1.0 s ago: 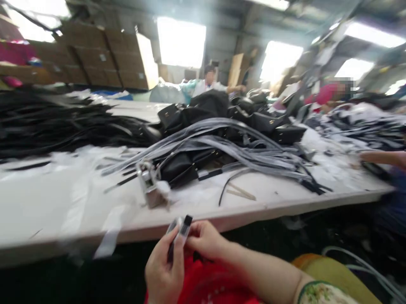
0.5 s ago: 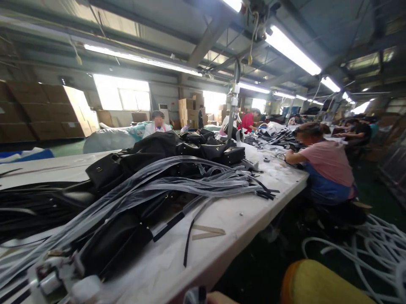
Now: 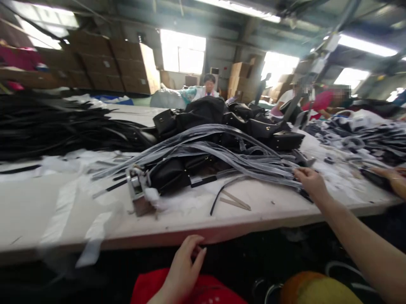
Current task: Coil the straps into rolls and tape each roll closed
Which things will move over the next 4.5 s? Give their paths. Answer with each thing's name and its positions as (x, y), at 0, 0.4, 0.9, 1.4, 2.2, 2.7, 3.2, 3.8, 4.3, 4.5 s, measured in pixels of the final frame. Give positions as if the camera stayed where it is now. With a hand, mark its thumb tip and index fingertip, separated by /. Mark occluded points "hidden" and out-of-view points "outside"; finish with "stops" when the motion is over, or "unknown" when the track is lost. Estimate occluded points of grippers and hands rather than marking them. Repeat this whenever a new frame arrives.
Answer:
black strap in clear sleeve: hidden (225, 161) (231, 172) (306, 263) (239, 249) (233, 216) (220, 236) (241, 232) (221, 235) (221, 229)
left hand: (202, 248)/(205, 241) (185, 244)/(188, 237) (190, 210)/(184, 190) (227, 233)/(229, 235) (188, 276)/outside (219, 233)/(223, 241) (218, 241)/(219, 227) (226, 238)/(223, 239) (225, 237)/(220, 227) (211, 213)/(225, 243)
right hand: (290, 172)/(289, 175) (219, 165)/(219, 159) (239, 177)/(230, 170) (349, 280)/(330, 238) (252, 252)/(246, 243) (235, 214)/(231, 235) (227, 263)/(222, 265) (251, 246)/(245, 245) (231, 254)/(227, 271) (227, 231)/(225, 216)

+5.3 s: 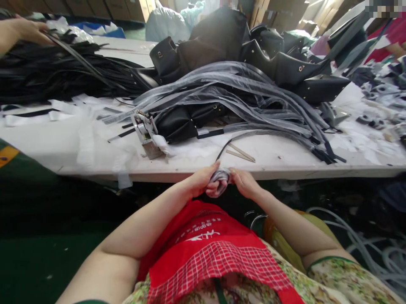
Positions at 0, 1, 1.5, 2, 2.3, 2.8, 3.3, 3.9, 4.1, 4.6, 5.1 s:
black strap in clear sleeve: (219, 182) (222, 215) (223, 215) (222, 214) stops
small paper strip: hidden (234, 152) (234, 152) (234, 152) (234, 152) (234, 152) (234, 152) (233, 150) (233, 149) (249, 131) (228, 205)
left hand: (220, 160)/(225, 185) (224, 200)/(228, 207) (224, 199)/(228, 204) (223, 199)/(227, 204) (223, 198)/(227, 204) (224, 198)/(227, 204) (225, 199)/(228, 205) (226, 199)/(229, 205) (226, 198)/(229, 205) (223, 198)/(228, 203) (224, 196)/(229, 201)
right hand: (227, 173)/(221, 180) (239, 155)/(238, 156) (242, 156)/(242, 158) (242, 158)/(241, 159) (241, 158)/(242, 159) (242, 158)/(242, 159) (242, 158)/(242, 159) (244, 156)/(243, 157) (243, 157)/(242, 158) (255, 142)/(250, 144) (234, 218)/(237, 224)

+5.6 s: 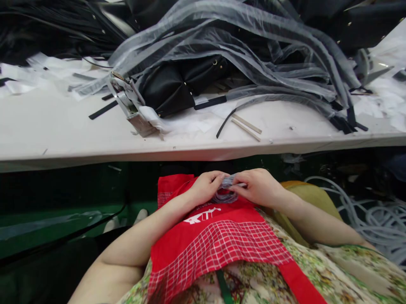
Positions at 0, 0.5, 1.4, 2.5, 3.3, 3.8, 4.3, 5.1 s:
black strap in clear sleeve: (226, 190) (233, 192) (224, 192) (183, 179) (169, 155) (209, 142) outside hidden
small paper strip: (233, 186) (234, 183) (226, 187) (182, 177) (167, 156) (209, 139) hidden hidden
piece of clear tape: hidden hidden hidden (139, 127) (173, 157) hidden hidden hidden
left hand: (224, 176)/(231, 179) (235, 190)/(237, 193) (230, 196)/(227, 188) (182, 181)/(185, 173) (170, 155)/(170, 150) unknown
right hand: (232, 188)/(235, 188) (228, 170)/(228, 177) (233, 188)/(221, 183) (134, 126)/(140, 131) (171, 162)/(179, 168) (206, 168)/(201, 158) outside/(397, 67) (206, 58)/(201, 58)

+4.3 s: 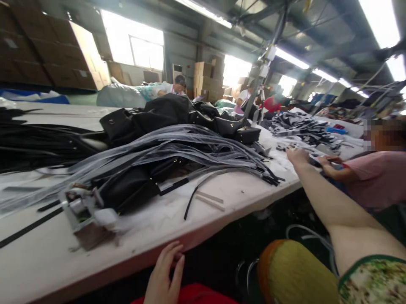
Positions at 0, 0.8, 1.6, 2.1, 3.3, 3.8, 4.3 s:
black strap in clear sleeve: hidden (179, 153) (253, 190) (239, 173) (188, 228) (235, 215) (213, 234)
left hand: (180, 260)/(183, 249) (140, 259)/(145, 249) (190, 212)/(197, 197) (207, 236)/(202, 252) (189, 229)/(205, 233) unknown
right hand: (267, 154)/(265, 157) (169, 160)/(166, 160) unknown

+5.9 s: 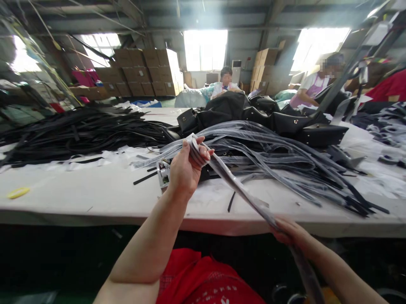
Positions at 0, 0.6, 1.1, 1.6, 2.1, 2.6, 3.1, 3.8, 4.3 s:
black strap in clear sleeve: (222, 171) (265, 208) (244, 203) (233, 199) (239, 227) (247, 277) (240, 280) (239, 276) (239, 277)
small paper strip: (253, 202) (253, 202) (253, 202) (253, 202) (253, 202) (253, 202) (253, 202) (253, 202) (245, 202)
left hand: (186, 138)/(205, 139) (246, 215)/(233, 223) (232, 180)/(244, 203) (243, 205)/(235, 206) (234, 201)/(245, 227) (246, 250)/(245, 231) (242, 260)/(243, 271) (241, 255)/(242, 267) (241, 255)/(242, 268)
right hand: (270, 222)/(273, 232) (307, 214)/(311, 225) (244, 244)/(241, 240) (261, 223)/(252, 234) (247, 227)/(234, 226) (249, 278)/(247, 271) (258, 196)/(256, 196) (256, 210)/(255, 210) (256, 207)/(256, 211)

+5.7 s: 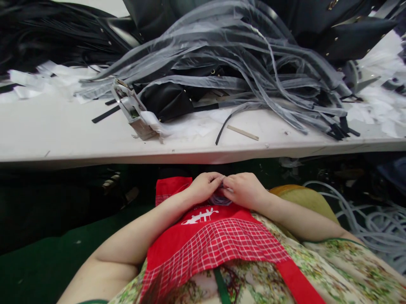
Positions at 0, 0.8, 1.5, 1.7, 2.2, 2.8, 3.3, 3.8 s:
black strap in clear sleeve: (221, 195) (226, 193) (218, 196) (194, 180) (151, 176) (155, 177) (150, 158) (167, 155)
small paper strip: (225, 186) (231, 173) (183, 195) hidden hidden hidden hidden hidden
piece of clear tape: hidden hidden hidden hidden (134, 115) (139, 129) (152, 160) (169, 160)
left hand: (224, 178)/(228, 184) (226, 187)/(225, 192) (223, 199)/(219, 192) (199, 178)/(205, 171) (149, 176)/(158, 166) (156, 180)/(162, 170) (155, 162)/(153, 151) (169, 163)/(168, 151)
right hand: (224, 190)/(229, 191) (224, 178)/(225, 183) (223, 189)/(213, 187) (213, 186)/(196, 173) (135, 117)/(138, 119) (135, 130)/(146, 133) (150, 164)/(162, 166) (167, 164)/(181, 168)

